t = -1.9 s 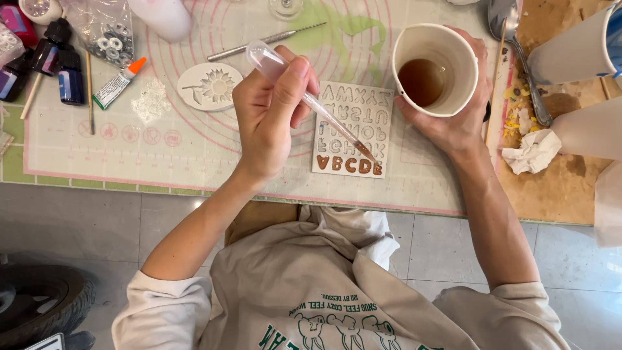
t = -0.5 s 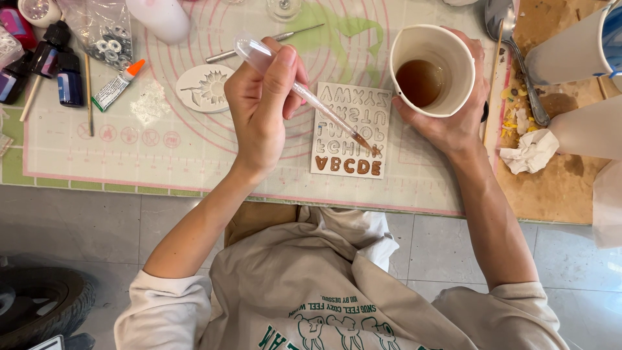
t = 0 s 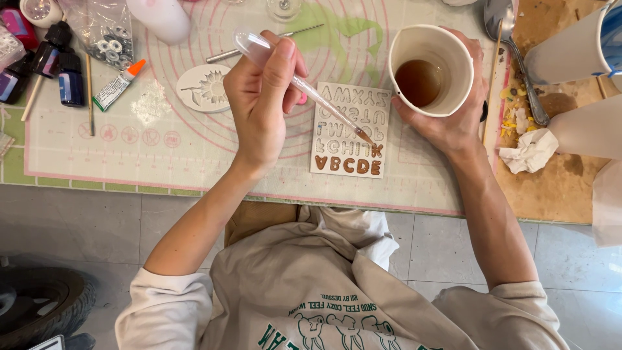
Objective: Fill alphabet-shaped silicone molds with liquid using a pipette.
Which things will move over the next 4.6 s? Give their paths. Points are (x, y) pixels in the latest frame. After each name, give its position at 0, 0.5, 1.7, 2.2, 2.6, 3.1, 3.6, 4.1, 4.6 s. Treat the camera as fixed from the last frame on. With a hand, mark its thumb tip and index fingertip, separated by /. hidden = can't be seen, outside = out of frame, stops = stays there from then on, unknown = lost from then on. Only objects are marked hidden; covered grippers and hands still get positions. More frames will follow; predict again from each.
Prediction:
clear plastic pipette: (305, 88) (312, 92) (298, 94) (293, 90) (280, 90) (279, 94) (267, 89) (241, 53) (383, 81)
white paper cup of brown liquid: (431, 72) (432, 71) (432, 72) (432, 72) (432, 71) (432, 72) (433, 71) (427, 80) (427, 91)
left hand: (282, 49)/(296, 80) (292, 55)/(304, 85) (269, 53)/(290, 88) (262, 50)/(282, 86) (247, 51)/(267, 87) (248, 52)/(267, 90) (233, 47)/(253, 85) (190, 11)/(223, 35) (390, 55)/(389, 57)

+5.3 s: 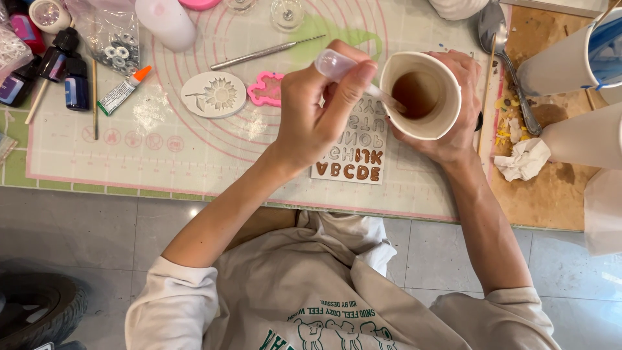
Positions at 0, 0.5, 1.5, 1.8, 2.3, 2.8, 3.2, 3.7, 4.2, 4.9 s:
clear plastic pipette: (369, 88) (250, 74) (269, 103) (270, 101) (263, 100) (261, 99) (245, 87) (239, 93) (245, 95) (236, 98)
white paper cup of brown liquid: (420, 96) (425, 86) stops
left hand: (368, 73)/(371, 80) (222, 52)/(248, 77) (244, 70)/(260, 94) (245, 67)/(261, 92) (235, 64)/(252, 92) (230, 61)/(252, 98) (199, 46)/(223, 83) (197, 53)/(218, 89) (208, 55)/(227, 91) (193, 58)/(218, 95)

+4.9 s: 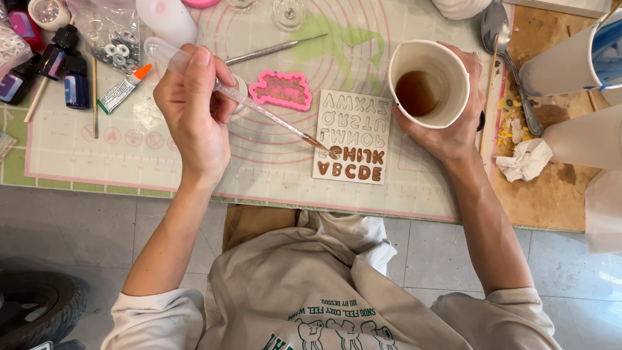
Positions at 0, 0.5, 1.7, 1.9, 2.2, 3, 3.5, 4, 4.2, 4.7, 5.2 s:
clear plastic pipette: (239, 96) (238, 92) (223, 93) (222, 91) (221, 90) (220, 81) (217, 79) (202, 82) (209, 92) (207, 99) (199, 97)
white paper cup of brown liquid: (429, 85) (429, 85) (430, 84) (429, 84) (429, 85) (429, 85) (449, 62) (478, 36) (466, 29) stops
metal needle tool: (268, 51) (268, 51) (268, 51) (268, 51) (268, 51) (268, 51) (268, 51) (268, 51) (268, 51) (262, 30) outside
left hand: (197, 56)/(221, 94) (199, 51)/(221, 90) (179, 49)/(204, 89) (178, 48)/(203, 88) (175, 46)/(199, 86) (174, 38)/(200, 79) (168, 38)/(194, 75) (116, 50)/(162, 77) (111, 62)/(154, 82) (116, 73)/(154, 89) (118, 72)/(153, 88)
right hand: (395, 107)/(434, 57) (395, 109)/(436, 54) (396, 106)/(437, 54) (395, 108)/(437, 55) (394, 108)/(436, 56) (395, 109)/(435, 56) (415, 88)/(477, 33) (436, 69)/(530, 9) (484, 58)/(592, 39) (279, 39)/(275, 21) outside

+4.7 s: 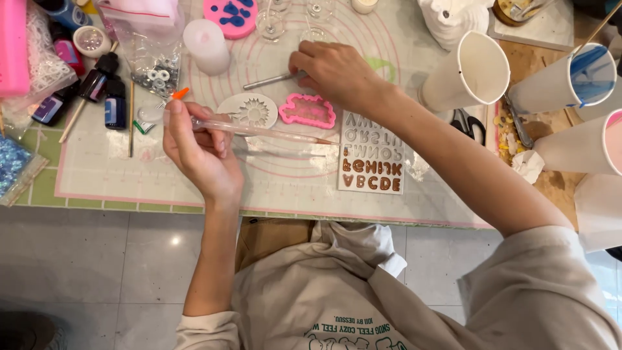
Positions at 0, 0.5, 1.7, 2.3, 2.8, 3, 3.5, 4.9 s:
clear plastic pipette: (248, 131) (242, 129) (273, 127) (260, 128) (258, 128) (258, 128) (256, 127) (253, 123)
metal needle tool: (290, 76) (348, 45) (439, 133) (415, 141) (409, 128) (410, 127) (411, 127) (425, 124)
left hand: (172, 107)/(201, 122) (176, 106)/(202, 121) (234, 102)/(251, 120) (202, 104)/(225, 123) (204, 104)/(225, 123) (204, 104)/(225, 123) (201, 104)/(223, 122) (191, 108)/(217, 123)
right hand: (300, 84)/(298, 70) (348, 40)/(358, 25) (424, 134)/(431, 128) (402, 143)/(405, 139) (400, 133)/(401, 128) (401, 132)/(402, 127) (405, 131)/(404, 126) (409, 128)/(413, 120)

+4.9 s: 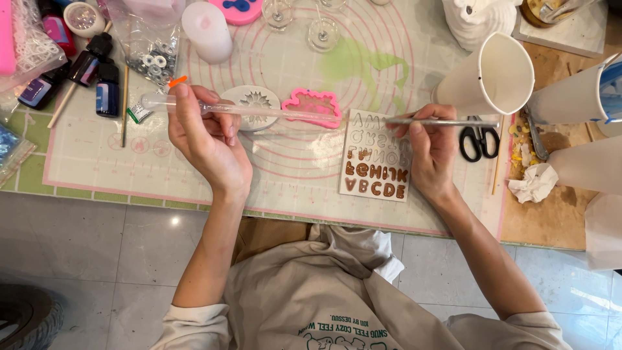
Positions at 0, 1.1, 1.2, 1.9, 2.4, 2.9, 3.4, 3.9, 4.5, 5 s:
metal needle tool: (432, 122) (421, 138) (427, 138) (428, 130) (420, 133) stops
right hand: (415, 125)/(419, 117) (411, 137)/(414, 131) (420, 142)/(418, 136) (416, 129)/(411, 130) (409, 131)/(406, 132) (412, 129)/(407, 131) (412, 130)/(407, 132) (408, 128)/(402, 130) stops

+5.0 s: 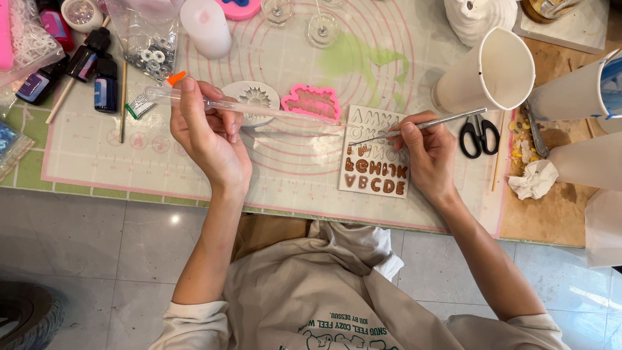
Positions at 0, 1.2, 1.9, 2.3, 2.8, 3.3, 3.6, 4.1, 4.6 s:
clear plastic pipette: (247, 108) (247, 108) (247, 107) (466, 31) (590, 30) (544, 30) (490, 60) (469, 80) (452, 86)
white paper cup of brown liquid: (484, 74) (484, 74) (484, 74) (484, 74) (484, 74) (487, 81) (463, 87) (452, 102) (449, 103)
metal needle tool: (418, 126) (416, 128) (442, 135) (498, 206) (465, 182) stops
left hand: (185, 84)/(210, 104) (186, 85)/(211, 105) (182, 83)/(209, 101) outside/(463, 12) (601, 33)/(602, 20) (555, 47)/(548, 39) (520, 45)/(505, 44) (479, 85)/(485, 69) (470, 85)/(467, 77)
right hand: (407, 125)/(402, 128) (406, 127)/(399, 128) (438, 131)/(430, 131) (473, 181)/(481, 180) (487, 199)/(463, 167) (451, 112)/(489, 65) (435, 114)/(490, 60) (426, 111)/(471, 67) (424, 113)/(470, 68)

